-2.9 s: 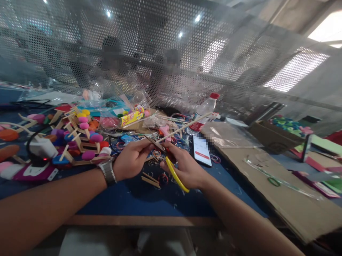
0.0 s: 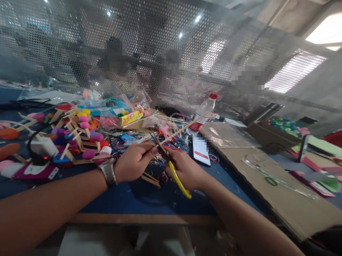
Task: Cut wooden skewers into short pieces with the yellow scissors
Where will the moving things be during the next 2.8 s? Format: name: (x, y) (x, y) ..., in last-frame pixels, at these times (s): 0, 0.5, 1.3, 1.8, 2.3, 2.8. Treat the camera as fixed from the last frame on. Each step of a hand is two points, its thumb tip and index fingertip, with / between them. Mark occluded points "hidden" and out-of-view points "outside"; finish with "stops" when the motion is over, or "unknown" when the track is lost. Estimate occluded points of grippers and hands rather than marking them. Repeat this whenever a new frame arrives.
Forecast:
right hand: (167, 168)/(157, 158) (168, 169)/(158, 161) (168, 169)/(159, 160) (167, 168)/(159, 158) (169, 169)/(162, 163) (168, 169)/(159, 159)

